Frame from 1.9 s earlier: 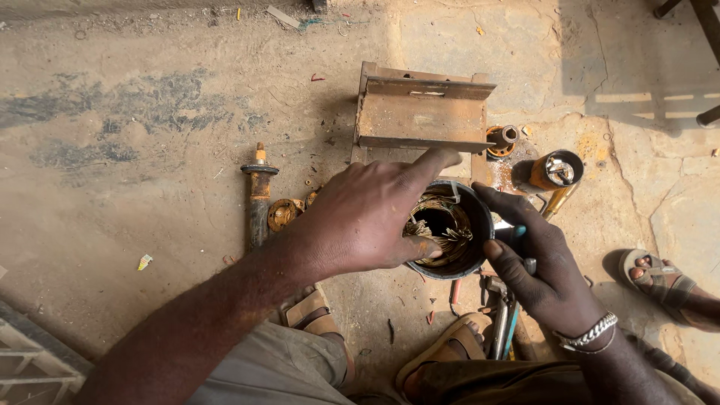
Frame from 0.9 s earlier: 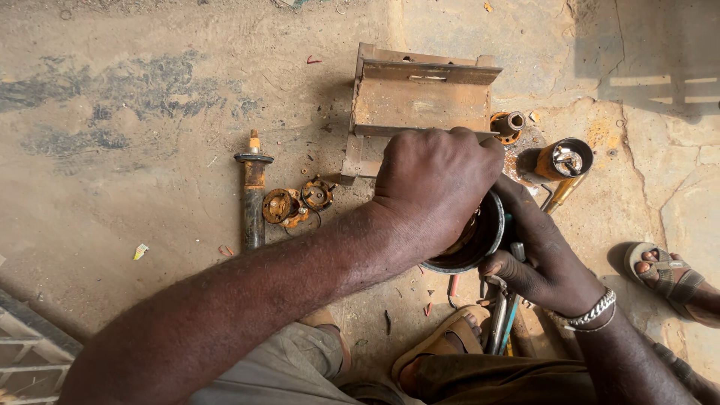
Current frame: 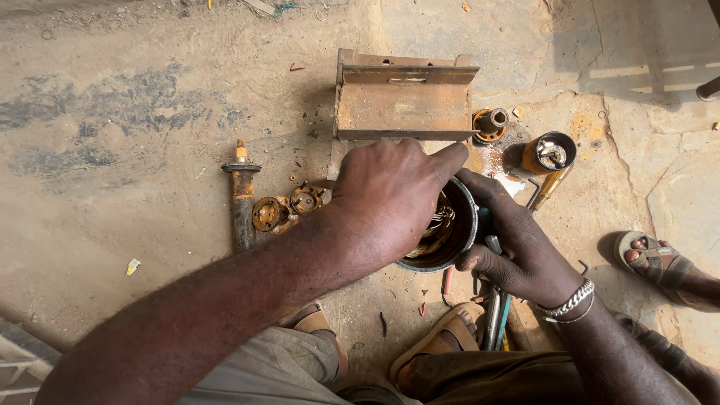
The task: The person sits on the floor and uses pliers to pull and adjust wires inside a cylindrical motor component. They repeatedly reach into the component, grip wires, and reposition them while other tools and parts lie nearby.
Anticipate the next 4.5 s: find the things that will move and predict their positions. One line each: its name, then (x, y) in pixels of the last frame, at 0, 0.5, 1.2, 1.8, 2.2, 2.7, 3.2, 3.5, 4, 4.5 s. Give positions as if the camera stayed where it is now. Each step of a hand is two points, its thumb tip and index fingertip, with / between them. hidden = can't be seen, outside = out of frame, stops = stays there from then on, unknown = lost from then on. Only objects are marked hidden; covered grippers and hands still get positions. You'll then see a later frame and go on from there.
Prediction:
cylindrical motor housing with wire windings: (431, 223) (426, 223) (423, 219) (440, 248) (437, 239) (434, 235) (412, 231) (414, 216) (423, 216) (425, 218)
teal-handled cutting pliers: (488, 227) (484, 234) (482, 237) (492, 263) (488, 253) (484, 250) (473, 229) (502, 215) (550, 211) (511, 243)
left hand: (418, 202)/(439, 158) (420, 214)/(467, 165) (419, 211)/(462, 170) (427, 236)/(463, 177) (423, 226)/(465, 172) (420, 222)/(457, 177) (411, 223)/(438, 164) (412, 251)/(429, 184) (405, 274)/(418, 227) (402, 284)/(401, 236)
right hand: (465, 270)/(457, 171) (452, 264)/(454, 179) (448, 265)/(455, 176) (453, 286)/(463, 226) (448, 277)/(459, 207) (448, 273)/(453, 202) (448, 260)/(438, 181) (461, 231)/(476, 197) (607, 154)/(634, 182) (576, 280)/(652, 160)

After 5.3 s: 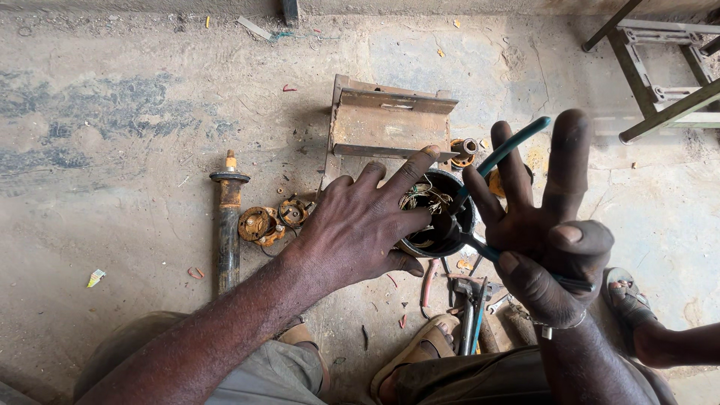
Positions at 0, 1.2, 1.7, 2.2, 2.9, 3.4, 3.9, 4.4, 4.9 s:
cylindrical motor housing with wire windings: (432, 214) (433, 213) (428, 215) (428, 213) (421, 225) (413, 218) (414, 217) (415, 217) (424, 235)
teal-handled cutting pliers: (489, 211) (475, 220) (476, 219) (593, 248) (489, 224) (485, 231) (483, 232) (479, 229) (491, 239)
left hand: (414, 277)/(412, 232) (412, 272)/(409, 229) (398, 249)/(414, 202) (416, 273)/(407, 185) (405, 232)/(431, 179) (387, 208)/(434, 165) (404, 222)/(429, 176) (425, 193)/(446, 170) (418, 245)/(447, 182)
right hand: (499, 265)/(568, 241) (489, 266)/(581, 186) (505, 258)/(514, 140) (631, 273)/(624, 260) (459, 224)/(454, 196) (454, 223)/(449, 193) (453, 218)/(452, 195) (451, 221)/(453, 199) (462, 229)/(459, 204)

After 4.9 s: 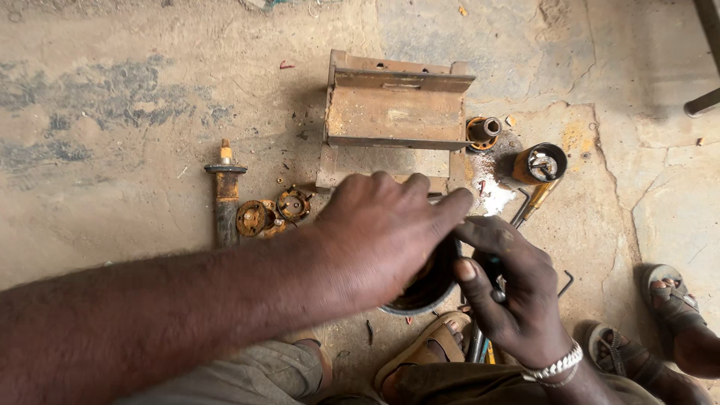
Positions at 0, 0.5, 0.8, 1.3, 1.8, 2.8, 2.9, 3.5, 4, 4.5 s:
cylindrical motor housing with wire windings: (412, 266) (430, 274) (422, 259) (409, 240) (411, 254) (403, 258) (397, 259) hidden hidden (427, 254)
teal-handled cutting pliers: (494, 277) (506, 282) (499, 275) (591, 256) (539, 278) (428, 262) (423, 263) (436, 316) (457, 292) (577, 280)
left hand: (405, 277)/(443, 200) (413, 269)/(458, 191) (429, 265)/(465, 181) (409, 262)/(434, 170) (403, 250)/(423, 215) (427, 266)/(429, 159) (429, 264)/(409, 127) outside/(385, 149) (511, 367)/(441, 180) (523, 327)/(515, 225)
right hand: (458, 262)/(457, 229) (475, 264)/(474, 231) (470, 255)/(467, 226) (680, 210)/(666, 200) (609, 326)/outside (468, 360)/(461, 345) (477, 345)/(465, 325) (403, 300)/(491, 152) (421, 295)/(458, 238) outside

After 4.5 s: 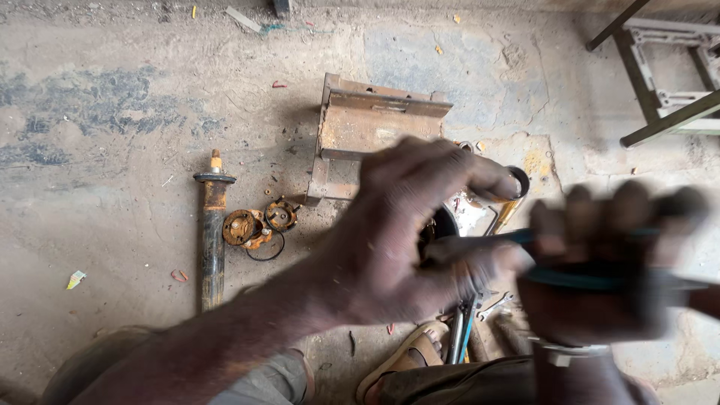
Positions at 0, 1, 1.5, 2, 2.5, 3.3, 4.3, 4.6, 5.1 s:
cylindrical motor housing with wire windings: (433, 231) (420, 262) (418, 252) (407, 241) (426, 235) (421, 232) (415, 230) (418, 232) (412, 231)
teal-handled cutting pliers: (546, 256) (482, 269) (483, 263) (469, 257) (481, 253) (499, 246) hidden hidden hidden
left hand: (509, 284)/(502, 204) (409, 258)/(447, 174) (423, 239)/(466, 182) (398, 254)/(357, 170) (409, 240)/(435, 182) (434, 245)/(433, 192) (398, 251)/(402, 173) (396, 228)/(412, 183) (380, 228)/(404, 171)
right hand: (679, 252)/(654, 259) (452, 274)/(437, 246) (451, 266)/(438, 242) (432, 282)/(431, 232) (453, 285)/(470, 221) (452, 267)/(452, 201) (439, 269)/(459, 238) (442, 271)/(465, 240) (431, 277)/(452, 248)

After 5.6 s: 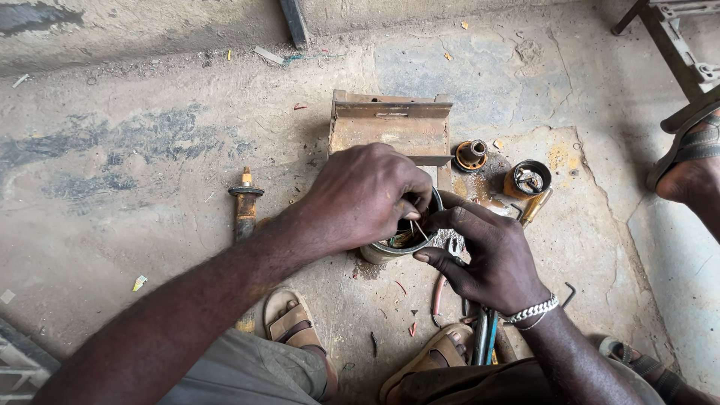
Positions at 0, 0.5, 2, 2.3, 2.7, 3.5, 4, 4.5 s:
cylindrical motor housing with wire windings: (399, 220) (400, 204) (404, 209) (402, 211) (396, 217) (395, 219) (389, 219) (372, 224)
teal-handled cutting pliers: hidden hidden hidden hidden hidden hidden (463, 274) (461, 242)
left hand: (409, 209)/(416, 208) (407, 212)/(412, 222) (396, 232)/(397, 210) (394, 242)/(397, 211) (413, 233)/(413, 193) (395, 226)/(400, 212) (392, 217)/(408, 198) (445, 235)/(468, 211)
right hand: (420, 258)/(431, 223) (431, 257)/(430, 208) (443, 304)/(428, 283) (442, 301)/(423, 278) (443, 291)/(426, 274) (430, 283)/(421, 274) (445, 272)/(433, 260) (457, 243)/(614, 216)

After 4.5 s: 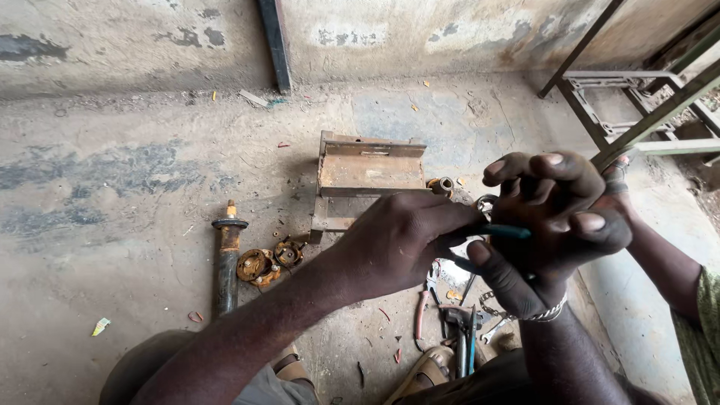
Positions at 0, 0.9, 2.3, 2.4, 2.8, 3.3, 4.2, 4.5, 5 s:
teal-handled cutting pliers: (478, 243) (438, 217) (447, 214) (448, 220) (517, 234) (458, 230) (456, 233) (458, 233) (462, 236)
left hand: (458, 243)/(477, 222) (436, 186)/(429, 156) (498, 270)/(445, 158) (488, 249)/(446, 168) (461, 249)/(447, 153) (397, 250)/(415, 196) (383, 217)/(418, 191) (397, 251)/(436, 200) (432, 214)/(421, 215)
right hand: (476, 243)/(590, 209) (464, 251)/(574, 188) (404, 255)/(435, 191) (403, 252)/(432, 206) (530, 247)/(531, 240) (431, 234)/(427, 220) (431, 231)/(425, 217) (435, 240)/(430, 221) (440, 241)/(436, 226)

